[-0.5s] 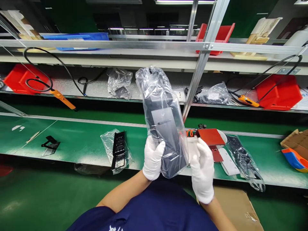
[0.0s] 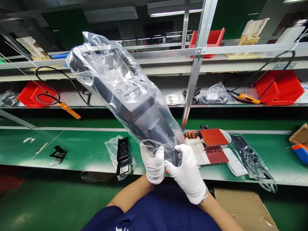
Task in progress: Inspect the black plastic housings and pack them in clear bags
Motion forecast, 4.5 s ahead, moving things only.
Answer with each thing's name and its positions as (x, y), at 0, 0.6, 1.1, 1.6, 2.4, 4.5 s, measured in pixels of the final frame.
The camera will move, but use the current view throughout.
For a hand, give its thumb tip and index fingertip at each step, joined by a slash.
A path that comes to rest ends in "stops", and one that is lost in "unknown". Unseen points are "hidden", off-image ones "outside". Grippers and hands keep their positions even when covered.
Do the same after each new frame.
long black plastic housing: (132, 103) (142, 110) (160, 124) (159, 132) (149, 125) (265, 156)
clear plastic bag: (131, 101) (141, 107) (160, 122) (160, 130) (149, 123) (268, 157)
left hand: (159, 145)/(152, 139) (153, 137)/(147, 127) (153, 136)/(153, 125) (149, 137)/(151, 129) (138, 136)/(139, 127) (177, 195)/(174, 187)
right hand: (165, 159)/(176, 148) (192, 150)/(192, 141) (181, 158)/(175, 154) (179, 161)/(176, 171) (173, 165)/(170, 149) (268, 160)/(261, 167)

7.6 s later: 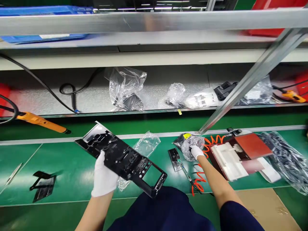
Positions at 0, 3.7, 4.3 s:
long black plastic housing: (123, 158) (116, 196) (130, 187)
left hand: (104, 152)/(109, 145) (54, 182)/(67, 173) (39, 178)/(64, 164)

